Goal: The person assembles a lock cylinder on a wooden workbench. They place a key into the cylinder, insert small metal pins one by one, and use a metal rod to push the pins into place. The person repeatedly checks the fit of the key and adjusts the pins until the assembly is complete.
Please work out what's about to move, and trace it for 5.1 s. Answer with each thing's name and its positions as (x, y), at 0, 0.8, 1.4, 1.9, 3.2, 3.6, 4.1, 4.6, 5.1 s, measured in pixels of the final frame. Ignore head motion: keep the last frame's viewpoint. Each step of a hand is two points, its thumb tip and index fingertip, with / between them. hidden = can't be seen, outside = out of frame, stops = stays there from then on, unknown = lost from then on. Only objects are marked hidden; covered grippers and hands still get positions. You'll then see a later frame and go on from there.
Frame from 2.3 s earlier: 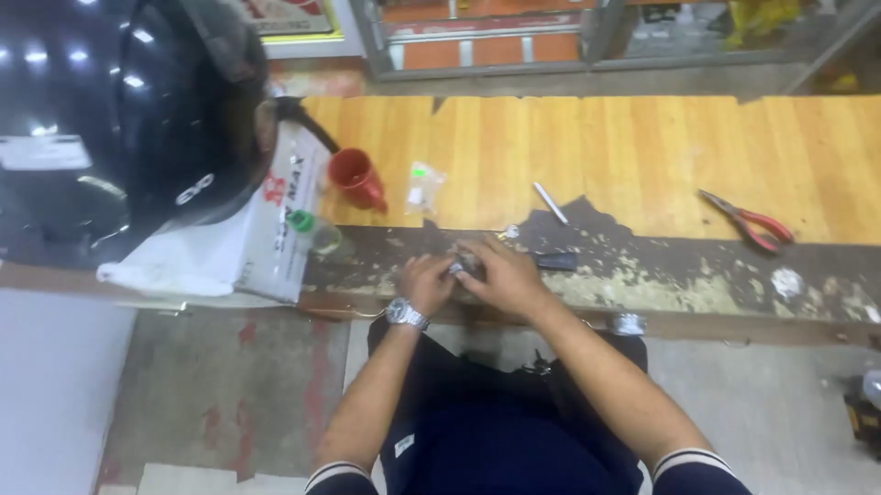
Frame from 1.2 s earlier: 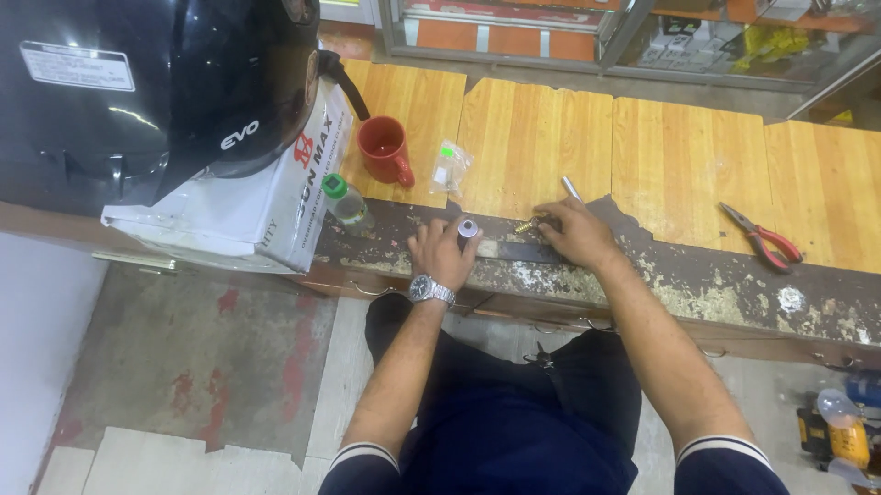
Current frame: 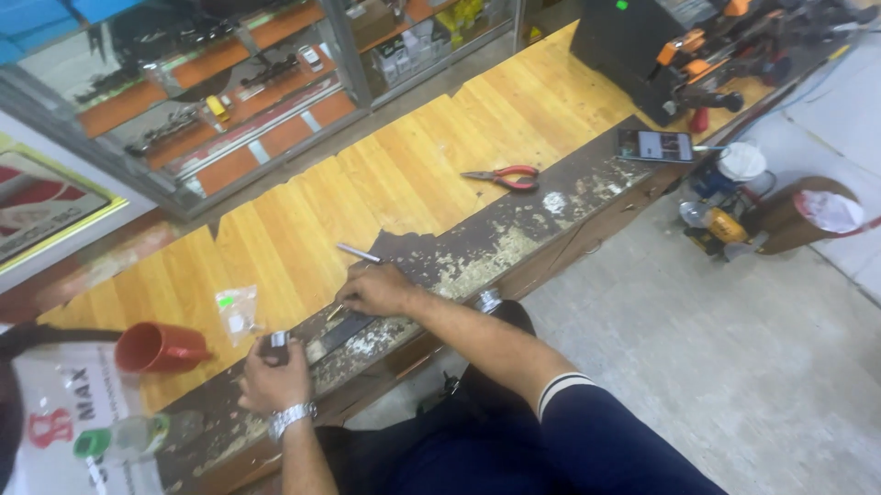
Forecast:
brass lock plug: (335, 312) (330, 360) (310, 361) stops
small silver key: hidden (335, 361) (345, 300) hidden hidden hidden hidden hidden (327, 312)
left hand: (292, 340)/(267, 339) (338, 363)/(329, 354) (316, 360)/(307, 356) stops
right hand: (344, 309)/(338, 304) (344, 353)/(339, 349) (363, 293)/(362, 289) (320, 313)/(318, 309) (332, 305)/(328, 306) (338, 312)/(335, 310) (334, 313)/(337, 311) (322, 332)/(323, 326) (310, 352)/(308, 352)

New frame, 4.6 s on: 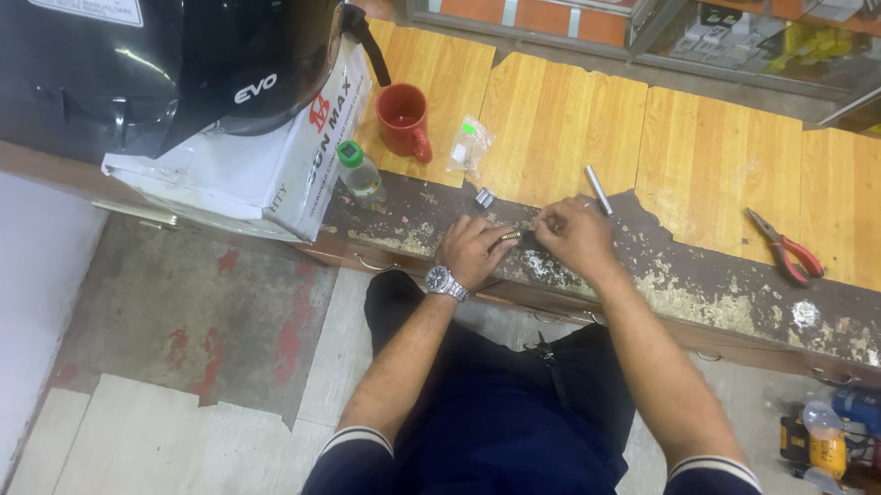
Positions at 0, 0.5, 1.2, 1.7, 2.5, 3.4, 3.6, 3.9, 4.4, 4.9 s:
right hand: (538, 229)/(543, 225) (519, 235)/(516, 233) (567, 229)/(559, 238) (520, 240)/(523, 236) (523, 244)/(524, 231) (547, 211)/(538, 204) (564, 199)/(558, 188) (603, 207)/(601, 195) (555, 199)/(554, 191) (542, 197)/(536, 190)

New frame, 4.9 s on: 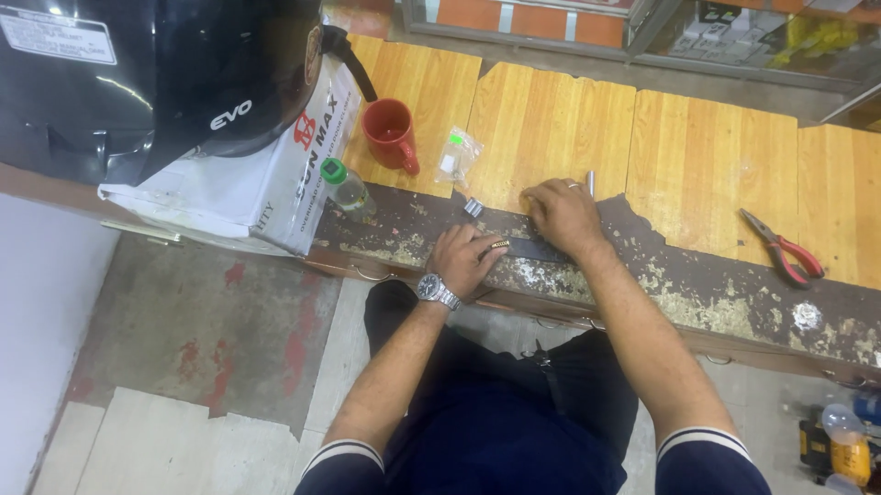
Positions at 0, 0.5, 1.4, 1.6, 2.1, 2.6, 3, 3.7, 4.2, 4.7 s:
right hand: (530, 205)/(525, 199) (521, 203)/(522, 199) (534, 208)/(539, 205) (554, 206)/(555, 202) (626, 233)/(625, 225) (617, 234)/(617, 230) (617, 234)/(617, 231) (629, 235)/(626, 229) (535, 232)/(534, 225) (532, 225)/(529, 221)

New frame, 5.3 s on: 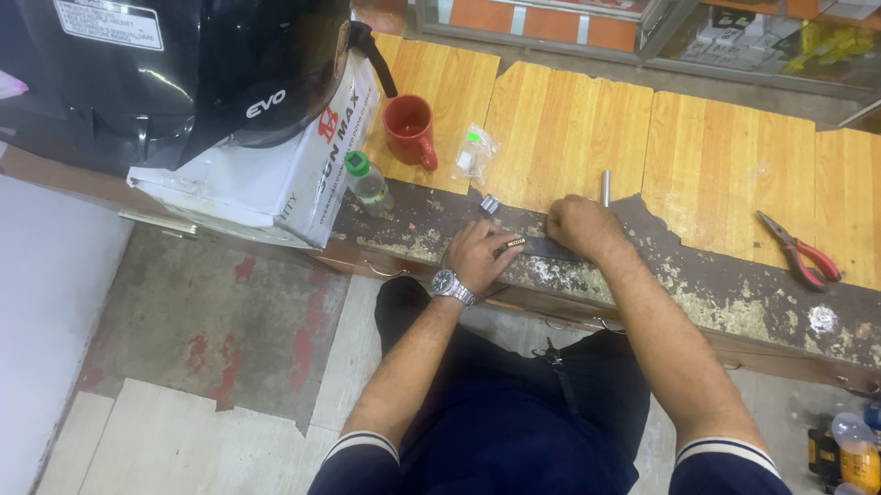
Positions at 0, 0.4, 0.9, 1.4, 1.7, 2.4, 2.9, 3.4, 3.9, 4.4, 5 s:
right hand: (553, 231)/(552, 229) (526, 254)/(528, 246) (523, 248)/(526, 242) (534, 249)/(529, 241) (556, 233)/(547, 224) (540, 225)/(537, 221) (553, 226)/(548, 221) (545, 229)/(543, 224) (555, 224)/(553, 223) (613, 220)/(609, 223) (630, 237)/(623, 238)

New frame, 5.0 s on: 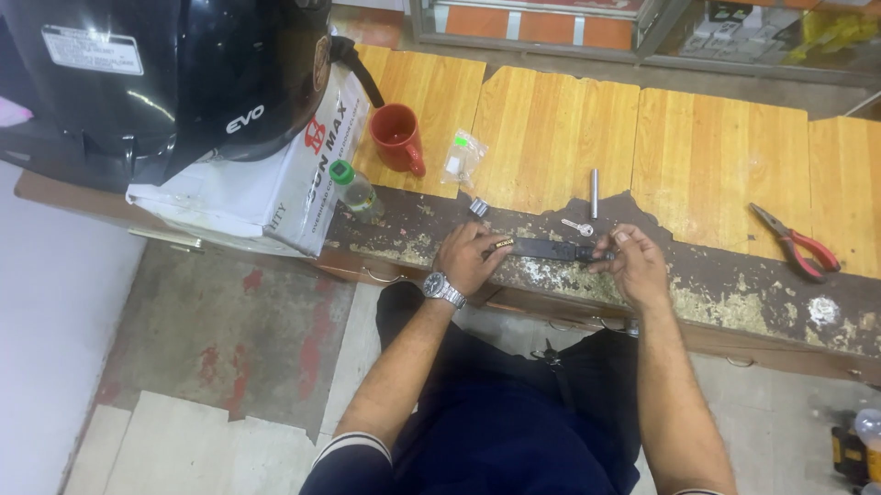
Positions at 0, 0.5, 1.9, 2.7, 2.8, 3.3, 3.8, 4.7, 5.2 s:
right hand: (618, 235)/(612, 236) (601, 238)/(595, 242) (622, 240)/(614, 243) (590, 237)/(591, 240) (608, 237)/(608, 240) (584, 242)/(588, 241) (587, 243)/(591, 242) (586, 236)/(588, 238) (572, 234)/(575, 235)

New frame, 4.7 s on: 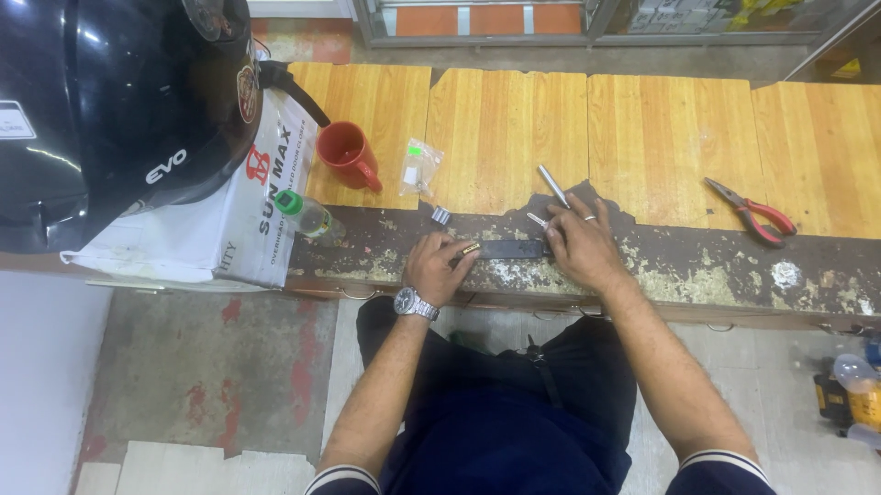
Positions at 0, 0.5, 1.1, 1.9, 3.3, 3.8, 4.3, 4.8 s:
right hand: (548, 231)/(551, 232) (534, 231)/(537, 231) (555, 228)/(560, 228) (536, 214)/(540, 212) (476, 254)/(475, 249) (476, 253)/(474, 247) (477, 255)/(474, 247) (501, 251)/(497, 238)

